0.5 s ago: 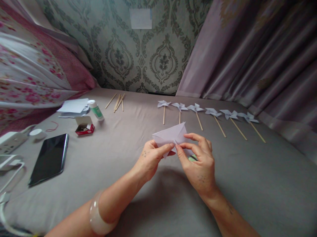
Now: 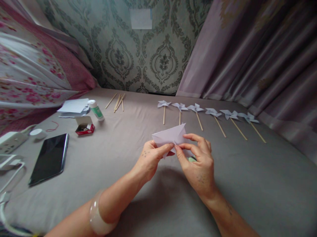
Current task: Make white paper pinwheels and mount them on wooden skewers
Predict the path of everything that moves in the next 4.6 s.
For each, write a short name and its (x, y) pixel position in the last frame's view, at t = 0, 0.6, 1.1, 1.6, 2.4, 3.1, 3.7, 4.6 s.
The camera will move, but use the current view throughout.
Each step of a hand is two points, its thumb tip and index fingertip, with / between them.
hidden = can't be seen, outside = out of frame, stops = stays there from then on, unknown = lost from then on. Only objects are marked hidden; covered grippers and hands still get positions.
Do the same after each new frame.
white paper pinwheel being folded: (173, 141) (174, 145) (175, 152) (175, 151) (174, 145) (163, 139) (163, 141) (168, 142)
left hand: (176, 144)/(176, 140) (174, 149)/(175, 147) (174, 154)/(176, 154) (175, 153)/(174, 153) (175, 147)/(173, 145) (163, 141)/(162, 138) (163, 142)/(163, 139) (169, 144)/(169, 143)
right hand: (179, 147)/(179, 148) (181, 146)/(178, 139) (173, 151)/(173, 148) (173, 150)/(174, 150) (172, 145)/(173, 146) (182, 149)/(190, 136) (172, 156)/(169, 157) (176, 151)/(173, 151)

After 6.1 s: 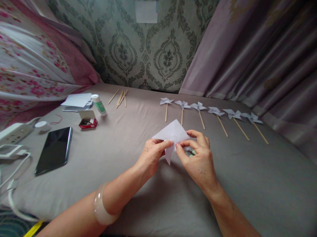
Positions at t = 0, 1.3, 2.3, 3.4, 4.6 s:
white paper pinwheel being folded: (173, 140) (176, 142) (178, 144) (171, 138) (174, 142)
left hand: (177, 143)/(176, 142) (178, 146)/(178, 144) (181, 148)/(182, 146) (171, 140)/(169, 140) (174, 144)/(170, 145)
right hand: (179, 145)/(179, 147) (179, 144)/(176, 139) (177, 146)/(175, 142) (193, 147)/(193, 141) (191, 150)/(186, 150)

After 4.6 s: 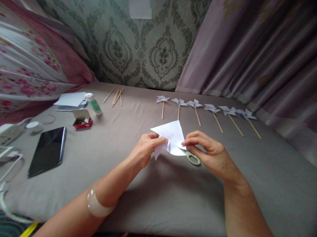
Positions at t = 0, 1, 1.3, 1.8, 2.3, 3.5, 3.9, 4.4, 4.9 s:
left hand: (170, 141)/(166, 142) (172, 143)/(172, 142) (173, 144)/(174, 142) (174, 143)/(174, 142) (173, 142)/(172, 141) (174, 142)/(172, 142) (173, 141)/(171, 141) (174, 142)/(174, 142) (175, 142)/(173, 144)
right hand: (186, 146)/(181, 147) (178, 143)/(175, 142) (176, 143)/(174, 142) (175, 140)/(174, 141) (176, 141)/(179, 141) (178, 143)/(177, 142) (181, 144)/(181, 144) (179, 142)/(177, 143) (178, 141)/(178, 142)

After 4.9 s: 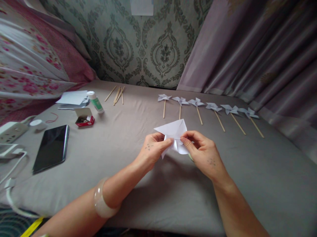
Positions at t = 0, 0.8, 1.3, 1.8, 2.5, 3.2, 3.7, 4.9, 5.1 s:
white paper pinwheel being folded: (174, 138) (175, 138) (175, 138) (176, 139) (175, 139) (177, 145) (176, 145) (166, 133) (165, 132)
left hand: (177, 140)/(175, 142) (179, 140)/(176, 144) (179, 140)/(176, 143) (182, 140)/(175, 146) (180, 142)/(180, 141) (179, 147)/(182, 141) (177, 147)/(181, 141) (168, 133)/(166, 131) (166, 132)/(165, 131)
right hand: (180, 139)/(180, 140) (179, 138)/(181, 140) (178, 139)/(180, 141) (180, 138)/(180, 141) (179, 140)/(179, 143) (177, 146)/(176, 145) (174, 145)/(172, 144) (167, 133)/(170, 132) (166, 133)/(169, 131)

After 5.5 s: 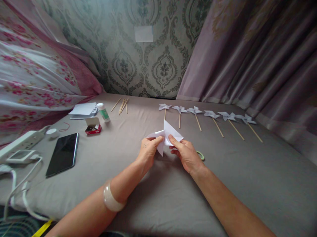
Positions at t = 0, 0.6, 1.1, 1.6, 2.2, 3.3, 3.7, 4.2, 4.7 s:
white paper pinwheel being folded: (165, 138) (169, 140) (171, 142) (170, 144) (171, 145) (171, 144) (171, 145) (171, 146) (170, 142)
left hand: (165, 138)/(164, 138) (169, 140)/(170, 139) (171, 143)/(171, 143) (171, 145)/(171, 144) (173, 146)/(174, 145) (175, 146)/(175, 144) (172, 146)/(173, 146) (173, 148)/(174, 148) (170, 144)/(170, 144)
right hand: (168, 136)/(167, 140) (188, 141)/(185, 138) (188, 143)/(183, 143) (181, 145)/(178, 145) (175, 143)/(175, 144) (175, 143)/(174, 144) (176, 143)/(175, 145) (175, 144)/(173, 146) (175, 140)/(171, 140)

